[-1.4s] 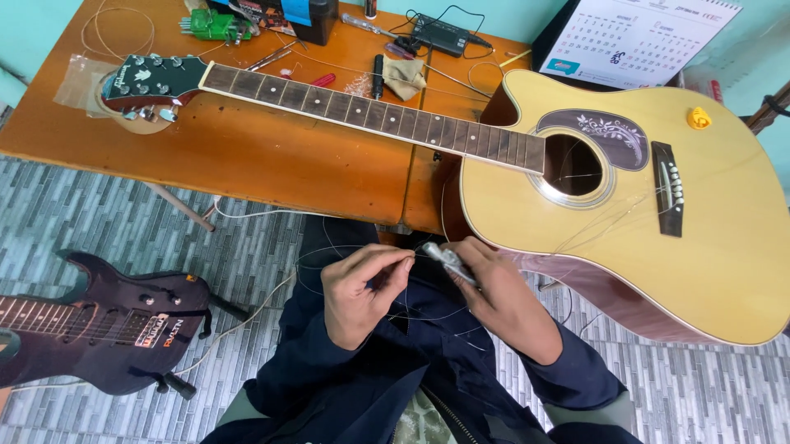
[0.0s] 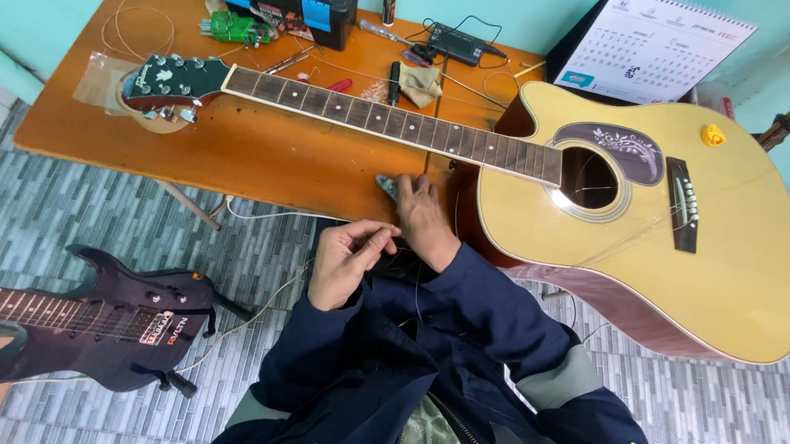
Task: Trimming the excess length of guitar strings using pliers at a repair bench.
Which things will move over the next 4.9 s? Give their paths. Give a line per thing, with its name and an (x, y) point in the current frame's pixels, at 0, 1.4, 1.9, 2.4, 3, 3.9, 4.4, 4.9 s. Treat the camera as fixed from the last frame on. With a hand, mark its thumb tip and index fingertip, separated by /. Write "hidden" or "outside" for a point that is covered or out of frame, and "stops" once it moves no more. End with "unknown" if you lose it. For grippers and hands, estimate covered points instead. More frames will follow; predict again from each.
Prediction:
thin metal guitar string: (402, 238) (416, 270) (417, 270) (416, 266) (415, 262) (417, 261) (412, 254) (414, 253)
left hand: (390, 230)/(397, 231) (413, 272)/(417, 274) (414, 268)/(420, 270) (413, 267)/(420, 270) (412, 262)/(416, 263) (414, 260)/(416, 264) (414, 254)/(410, 259) (410, 255)/(416, 253)
right hand: (403, 219)/(402, 190) (428, 264)/(423, 271) (434, 253)/(423, 268) (436, 262)/(421, 260) (429, 263)/(418, 247) (429, 254)/(421, 262) (435, 247)/(415, 250) (425, 246)/(416, 252)

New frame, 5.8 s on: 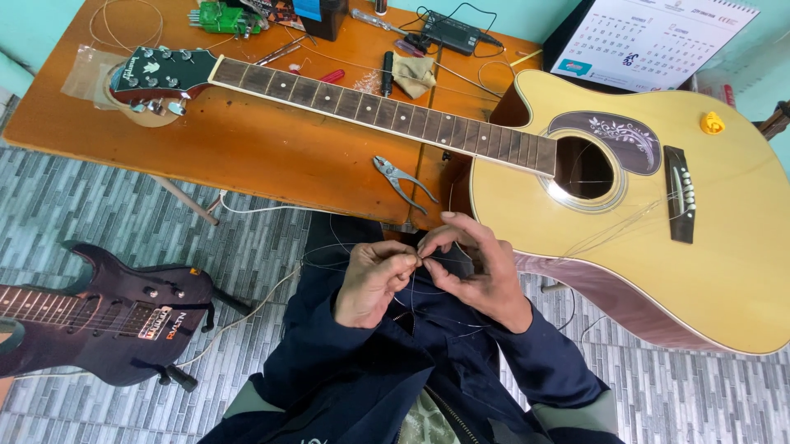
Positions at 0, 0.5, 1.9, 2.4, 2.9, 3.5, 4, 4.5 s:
thin metal guitar string: (418, 259) (417, 258) (412, 254) (416, 259) (420, 268) (418, 266) (395, 240) (393, 230)
left hand: (418, 259)/(419, 260) (415, 257)/(414, 255) (409, 254)/(411, 255) (412, 259)/(413, 259) (412, 251)/(418, 264) (411, 252)/(416, 262) (384, 231)/(388, 236) (384, 223)/(390, 233)
right hand: (423, 261)/(440, 211) (421, 261)/(434, 215) (434, 257)/(419, 258) (427, 257)/(418, 258) (427, 271)/(427, 267) (424, 262)/(419, 263) (441, 208)/(425, 180) (411, 221)/(410, 171)

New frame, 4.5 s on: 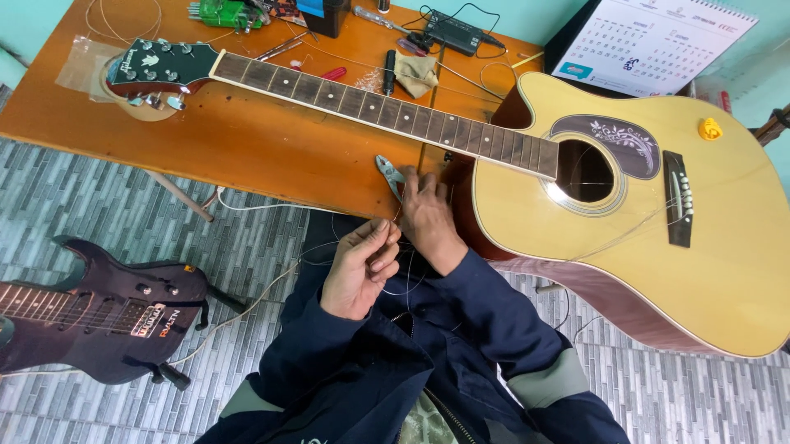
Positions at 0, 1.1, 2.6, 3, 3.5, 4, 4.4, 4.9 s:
silver slip-joint pliers: (395, 179) (521, 166) (454, 259) (464, 273) (462, 261) (469, 269) stops
thin metal guitar string: (394, 229) (402, 248) (408, 248) (419, 263) (426, 270) (430, 280) (427, 279) (429, 267)
left hand: (385, 222)/(391, 232) (393, 238)/(401, 245) (400, 244)/(402, 250) (416, 261)/(420, 268) (427, 275)/(426, 277) (429, 280)/(428, 287) (425, 275)/(428, 280) (425, 267)/(427, 272)
right hand: (410, 220)/(410, 170) (512, 199)/(504, 166) (466, 281)/(456, 249) (486, 244)/(484, 257) (476, 233)/(492, 248) (476, 275)/(479, 253) (471, 278)/(475, 253) (473, 270)/(470, 248)

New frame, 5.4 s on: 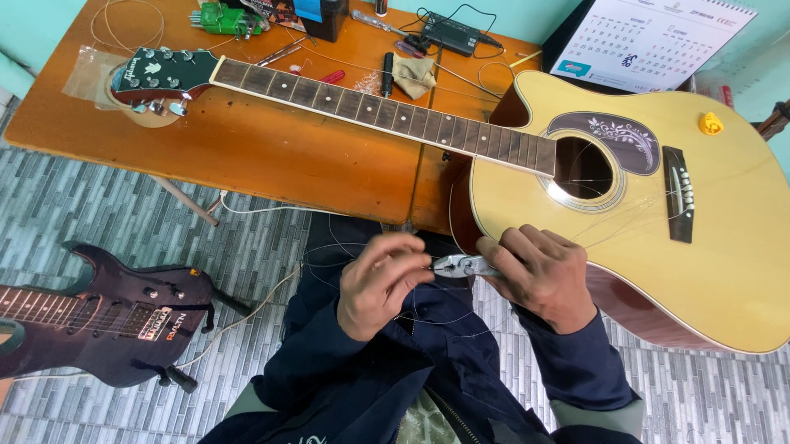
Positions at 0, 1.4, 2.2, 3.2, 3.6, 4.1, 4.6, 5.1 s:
silver slip-joint pliers: (469, 265) (459, 289) (467, 281) (462, 282) (465, 274) (465, 272) (463, 274) (456, 271)
thin metal guitar string: (428, 266) (418, 292) (420, 287) (419, 286) (422, 275) (424, 271) (424, 273) (418, 270)
left hand: (426, 262)/(431, 256) (384, 309)/(417, 289) (376, 314)/(415, 284) (402, 297)/(418, 292) (425, 278)/(423, 264) (421, 266)/(423, 272) (421, 266)/(420, 275) (418, 274)/(420, 268)
right hand: (483, 269)/(480, 248) (462, 295)/(461, 270) (455, 299)/(462, 264) (454, 294)/(458, 267) (466, 281)/(468, 262) (469, 280)/(471, 261) (468, 281)/(466, 261) (465, 273)/(470, 262)

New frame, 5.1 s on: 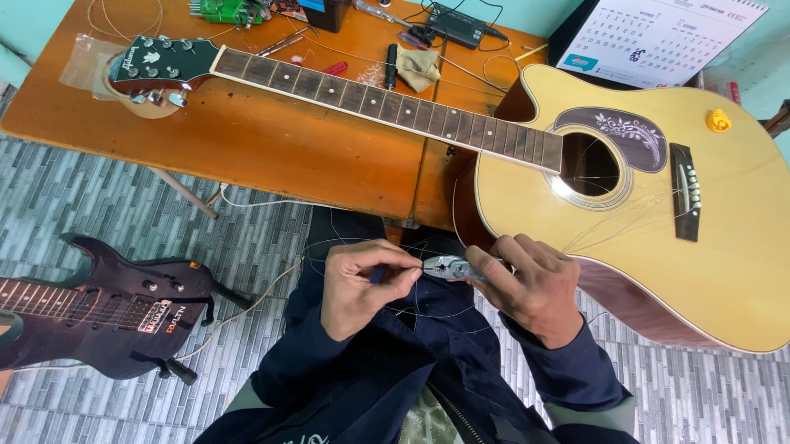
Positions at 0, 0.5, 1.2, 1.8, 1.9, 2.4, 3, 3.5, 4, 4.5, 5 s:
thin metal guitar string: (421, 266) (424, 266) (424, 268) (426, 268) (425, 268) (423, 269) (418, 257) (419, 270) (423, 274) (420, 285) (421, 271)
left hand: (420, 270)/(422, 265) (423, 265)/(424, 266) (424, 261)/(424, 265) (425, 261)/(432, 256) (423, 261)/(431, 259) (406, 269)/(420, 271) (411, 259)/(414, 255) (418, 264)/(416, 270) (421, 272)/(416, 280) (428, 276)/(423, 288) (428, 288)/(426, 259)
right hand: (468, 270)/(473, 259) (464, 271)/(469, 256) (465, 272)/(468, 258) (460, 275)/(472, 259) (457, 275)/(471, 258) (446, 280)/(464, 259) (449, 271)/(466, 241) (465, 258)/(455, 240) (477, 254)/(467, 240) (474, 257)/(463, 247) (506, 254)/(476, 244)

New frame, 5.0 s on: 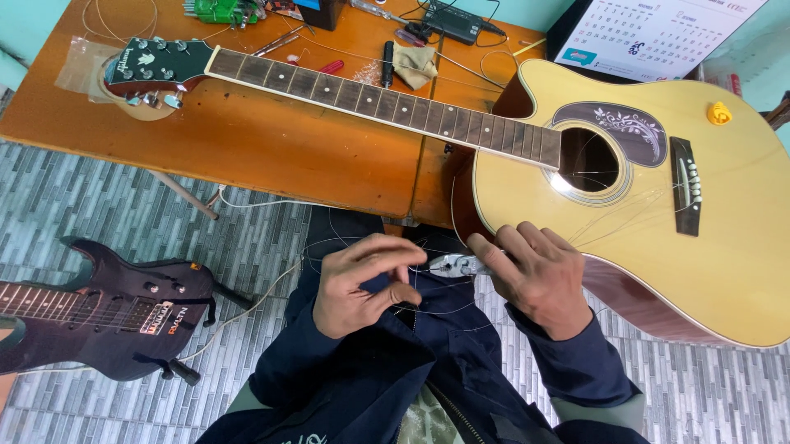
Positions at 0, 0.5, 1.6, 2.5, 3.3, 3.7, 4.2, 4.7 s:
silver slip-joint pliers: (464, 265) (463, 267) (469, 268) (464, 267) (452, 265) (484, 298) (443, 284) (491, 298)
thin metal guitar string: (418, 270) (426, 270) (430, 271) (426, 269) (409, 260) (404, 256) (416, 259) (410, 250)
left hand: (426, 286)/(423, 258) (423, 265)/(426, 268) (423, 264)/(434, 276) (419, 262)/(425, 272) (400, 251)/(405, 258) (402, 255)/(400, 255) (421, 268)/(414, 264) (408, 255)/(405, 217)
right hand: (505, 252)/(474, 242) (502, 251)/(473, 241) (484, 256)/(479, 251) (494, 258)/(467, 244) (490, 260)/(460, 247) (465, 310)/(445, 320) (425, 290)/(444, 307) (474, 322)/(456, 329)

